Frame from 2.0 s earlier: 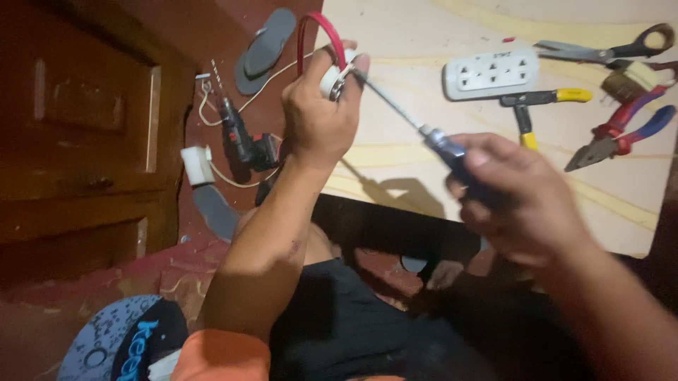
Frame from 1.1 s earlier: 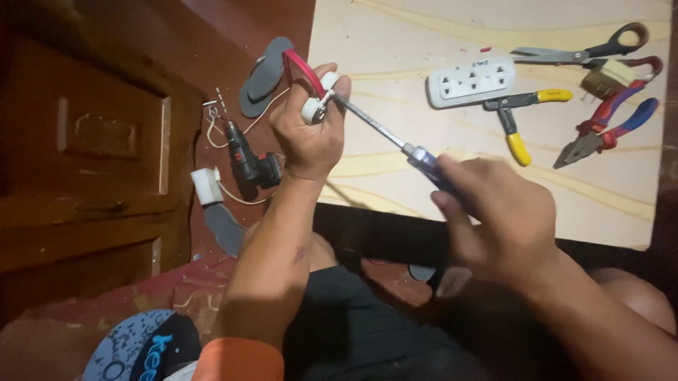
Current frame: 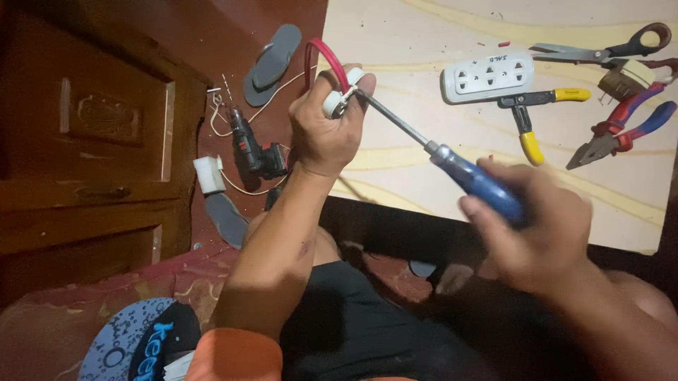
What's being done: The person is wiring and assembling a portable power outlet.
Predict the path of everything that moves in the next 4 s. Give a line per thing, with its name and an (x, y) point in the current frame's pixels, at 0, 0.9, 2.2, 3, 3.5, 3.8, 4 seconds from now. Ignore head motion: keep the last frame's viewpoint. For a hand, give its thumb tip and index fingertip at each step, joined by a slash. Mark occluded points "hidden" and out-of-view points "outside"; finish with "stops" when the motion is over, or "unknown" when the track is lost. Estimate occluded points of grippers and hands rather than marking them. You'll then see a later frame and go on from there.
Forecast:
red electrical cord: (315, 41) (312, 42) (326, 34) stops
left hand: (363, 82)/(352, 69) (362, 79)/(351, 66) (375, 78)/(364, 79) (380, 82)/(363, 81) (381, 72)/(361, 83) (381, 77)/(361, 86) (383, 78)/(361, 87)
right hand: (470, 200)/(489, 165) (469, 196)/(491, 158) (468, 187)/(468, 153) (495, 168)/(472, 153) (462, 193)/(469, 158) stops

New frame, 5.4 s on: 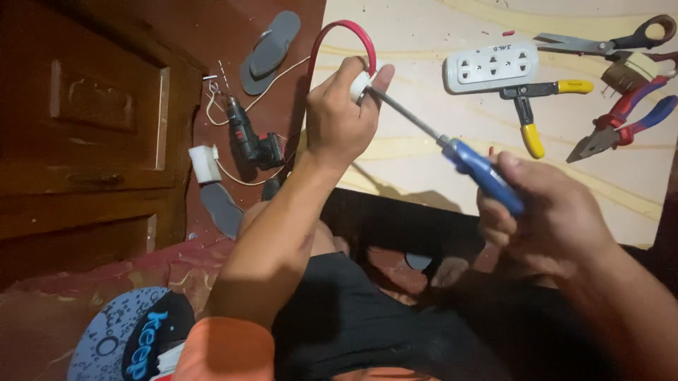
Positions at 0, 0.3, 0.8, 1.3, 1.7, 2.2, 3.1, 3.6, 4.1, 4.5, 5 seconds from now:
white power outlet base: (360, 86) (360, 83) (361, 78) (358, 79) (359, 79) (364, 81) (368, 101) (471, 125) (464, 115) (468, 116) (446, 120)
blue-handled screwdriver: (447, 145) (451, 137) (453, 137) (451, 133) (453, 132) (450, 140) (568, 98) (558, 105) stops
red electrical cord: (335, 23) (335, 21) (337, 12) (336, 16) (340, 17) (344, 15) (303, 27) (351, 68) (347, 71) (331, 102) (318, 157)
left hand: (390, 71)/(367, 73) (389, 71)/(368, 73) (392, 68)/(371, 69) (388, 65)/(368, 68) (389, 62)/(368, 68) (394, 67)/(373, 72) (353, 66)/(350, 64) (443, 101)/(441, 101) (390, 82)/(386, 103) (399, 120)/(397, 104) (427, 149)/(409, 103)
right hand: (499, 166)/(487, 156) (490, 171)/(494, 149) (479, 183)/(498, 154) (466, 181)/(485, 143) (498, 150)/(485, 147) (467, 188)/(479, 153) (558, 146)/(580, 113) (484, 154)/(542, 95) (464, 142)/(480, 95) (467, 140)/(494, 86) (461, 139)/(485, 78)

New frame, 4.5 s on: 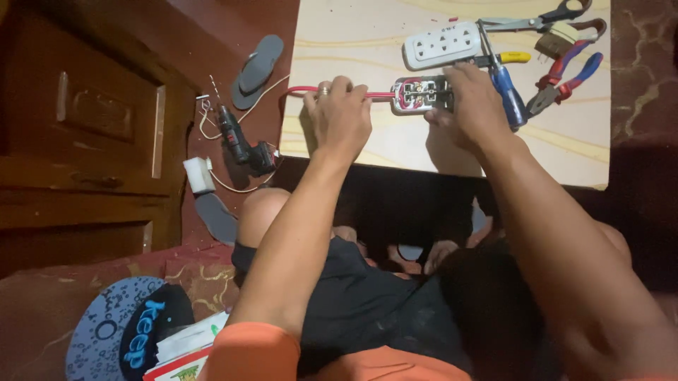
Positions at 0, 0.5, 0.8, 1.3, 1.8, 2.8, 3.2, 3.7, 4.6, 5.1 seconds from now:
white power outlet base: (430, 94) (409, 97) (405, 95) (388, 60) (389, 58) (390, 53) (397, 63) (403, 72) stops
red electrical cord: (307, 89) (298, 137) (295, 142) (303, 129) (305, 124) stops
left hand: (368, 101)/(365, 87) (394, 122)/(375, 84) (392, 128)/(371, 91) (397, 101)/(399, 96) (388, 94)/(400, 93) (390, 95)/(399, 93) (394, 100)/(403, 96) (399, 108)/(407, 104) (396, 106)/(405, 102) (400, 110)/(408, 103)
right hand: (432, 116)/(448, 66) (426, 114)/(437, 57) (418, 118)/(433, 61) (405, 85)/(416, 57) (411, 73)/(422, 54) (410, 74)/(420, 55) (409, 81)/(416, 63) (416, 89)/(417, 75) (415, 82)/(419, 64) (422, 90)/(410, 74)

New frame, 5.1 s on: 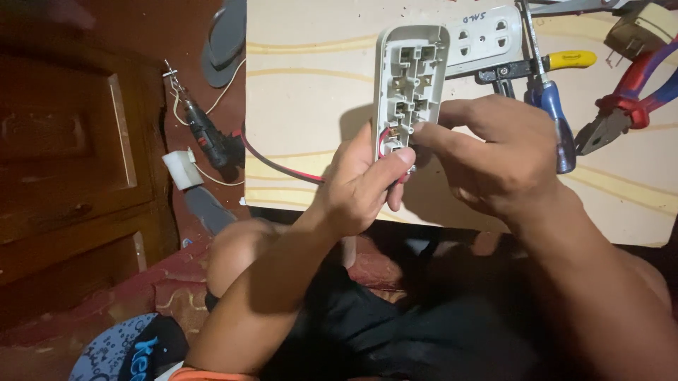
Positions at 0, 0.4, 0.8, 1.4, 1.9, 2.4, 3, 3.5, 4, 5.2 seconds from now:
white power outlet base: (410, 98) (408, 92) (404, 88) (420, 98) (429, 103) (428, 98) (435, 87) (428, 83) (424, 83) (345, 70)
white outlet cover with sockets: (480, 40) (480, 40) (480, 40) (480, 40) (480, 40) (480, 40) (480, 40) (480, 40) (480, 40) (462, 37)
left hand: (405, 152)/(416, 134) (397, 148)/(407, 128) (396, 154)/(408, 125) (394, 161)/(422, 131) (382, 136)/(421, 140) (387, 131)/(418, 133) (408, 143)/(405, 120) (403, 147)/(392, 131) (406, 146)/(391, 118) (297, 53)/(363, 46)
right hand: (435, 135)/(418, 124) (427, 147)/(414, 128) (412, 163)/(403, 134) (431, 147)/(464, 98) (428, 143)/(445, 91) (431, 140)/(437, 90) (426, 141)/(427, 120) (424, 152)/(419, 135) (419, 156)/(416, 131) (481, 83)/(506, 47)

